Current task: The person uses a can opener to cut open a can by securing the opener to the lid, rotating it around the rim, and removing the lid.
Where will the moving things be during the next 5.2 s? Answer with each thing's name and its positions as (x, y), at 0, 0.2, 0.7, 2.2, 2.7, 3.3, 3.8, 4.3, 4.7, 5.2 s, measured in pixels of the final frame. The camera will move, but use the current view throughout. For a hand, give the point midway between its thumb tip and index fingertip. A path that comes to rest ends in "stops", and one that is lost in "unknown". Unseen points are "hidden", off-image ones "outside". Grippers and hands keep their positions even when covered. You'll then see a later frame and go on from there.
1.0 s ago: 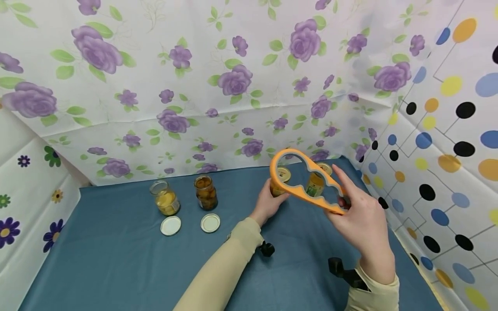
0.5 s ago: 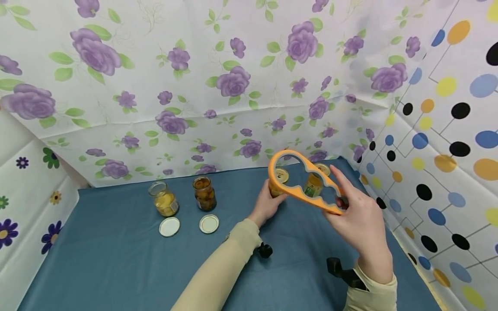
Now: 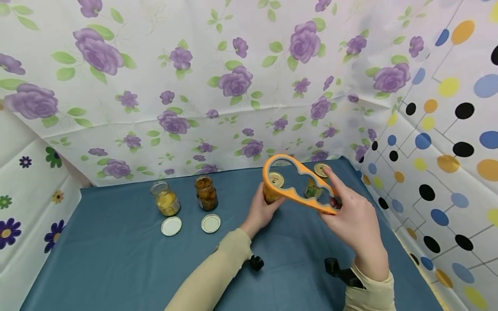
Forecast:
orange jar opener: (300, 185) (293, 188) (266, 206) (261, 214) (260, 215) (261, 217) (260, 224) (259, 225) (258, 226) (255, 231)
slim glass jar of yellow food: (272, 191) (265, 200) (248, 216) (256, 225) (256, 225) (257, 228) (257, 234) (256, 235) (255, 236) (254, 241)
small gold jar lid: (275, 180) (268, 187) (251, 204) (261, 214) (260, 216) (261, 218) (261, 225) (260, 226) (259, 226) (257, 232)
left hand: (277, 190) (270, 196) (257, 213) (264, 222) (263, 223) (265, 226) (265, 236) stops
right hand: (317, 187) (310, 190) (283, 203) (268, 219) (269, 221) (269, 223) (270, 229) (268, 230) (268, 230) (267, 234)

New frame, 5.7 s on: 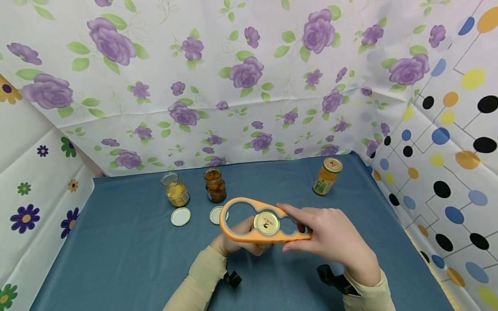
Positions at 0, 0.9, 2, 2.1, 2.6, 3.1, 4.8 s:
orange jar opener: (265, 222) (272, 209) (274, 207) (274, 207) (275, 206) (275, 206) hidden
slim glass jar of yellow food: (262, 232) (258, 217) (254, 205) (254, 204) (251, 200) (251, 198) (251, 181)
small gold jar lid: (266, 223) (273, 211) (276, 209) (276, 209) (277, 208) (276, 208) hidden
left hand: (270, 235) (269, 219) (262, 203) (261, 203) (256, 197) (258, 196) (254, 181)
right hand: (277, 226) (282, 216) stops

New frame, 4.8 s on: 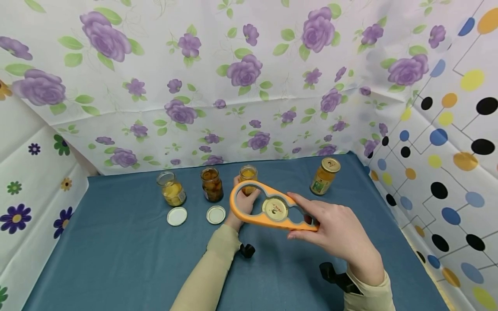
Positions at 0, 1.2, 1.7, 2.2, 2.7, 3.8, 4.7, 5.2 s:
left hand: (251, 180) (239, 181) (236, 182) (262, 197) (265, 198) (267, 202) stops

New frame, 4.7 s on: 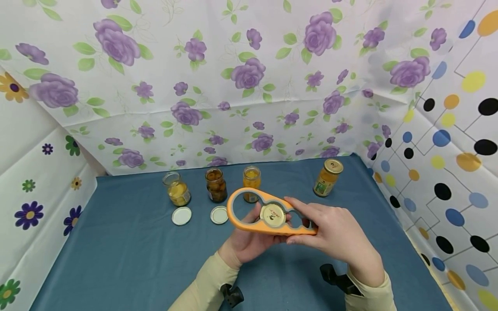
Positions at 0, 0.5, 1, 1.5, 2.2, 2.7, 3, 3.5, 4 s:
orange jar opener: (272, 213) (273, 212) (277, 206) (283, 200) (282, 201) (282, 201) (282, 201) (301, 188) (328, 176)
small gold jar lid: (272, 215) (273, 214) (267, 203) (250, 203) (253, 214) stops
left hand: (270, 203) (269, 204) (269, 203) (254, 202) (256, 211) (255, 210) (256, 210) (263, 201) (298, 186)
right hand: (282, 219) (283, 218) (287, 213) (293, 208) unknown

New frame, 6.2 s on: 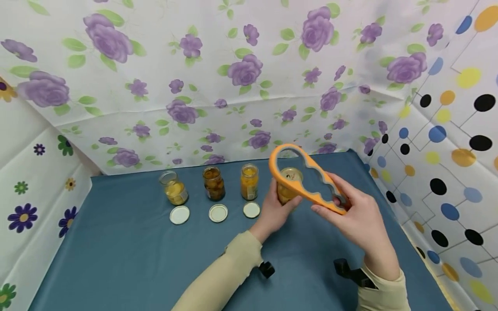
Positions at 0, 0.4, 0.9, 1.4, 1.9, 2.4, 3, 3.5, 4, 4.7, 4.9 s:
orange jar opener: (308, 180) (272, 195) (272, 200) (273, 200) (272, 201) (273, 203) (272, 209) (277, 203) (288, 188) (300, 179) (300, 179)
glass jar with green label: (288, 188) (264, 207) (268, 211) (268, 212) (267, 212) (268, 215) (267, 221) (269, 221) (271, 217) (282, 193) (283, 183)
small gold jar lid: (291, 177) (268, 196) (273, 201) (273, 202) (272, 201) (273, 204) (272, 210) (278, 204) (289, 190) (301, 178) (301, 178)
left hand: (291, 184) (271, 201) (273, 205) (273, 206) (272, 205) (275, 209) (274, 216) (273, 213) (274, 210) (284, 188) (286, 181)
right hand: (314, 190) (282, 201) (279, 203) (280, 206) (284, 209) (287, 213) (285, 215) (291, 212) (300, 202) (309, 194) (309, 194)

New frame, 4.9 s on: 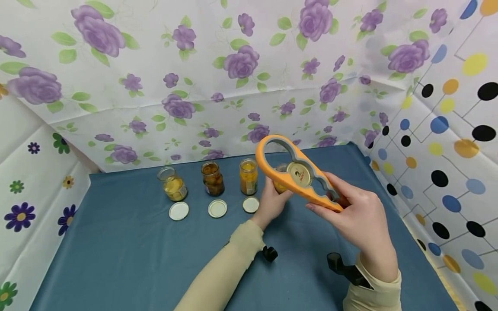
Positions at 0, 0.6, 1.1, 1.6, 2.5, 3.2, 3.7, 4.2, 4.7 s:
orange jar opener: (299, 174) (297, 175) (297, 177) (297, 177) (280, 188) (272, 201) (274, 202) (291, 182) (301, 175)
small gold jar lid: (299, 174) (297, 175) (297, 177) (297, 177) (280, 188) (272, 201) (273, 203) (270, 199) (271, 197)
left hand: (285, 176) (279, 172) (277, 171) (279, 175) (257, 180) (265, 190) (267, 191) (265, 189) (271, 193)
right hand: (308, 189) (307, 190) (308, 191) (306, 191) (293, 201) (285, 208) (288, 208) (303, 194) (312, 189)

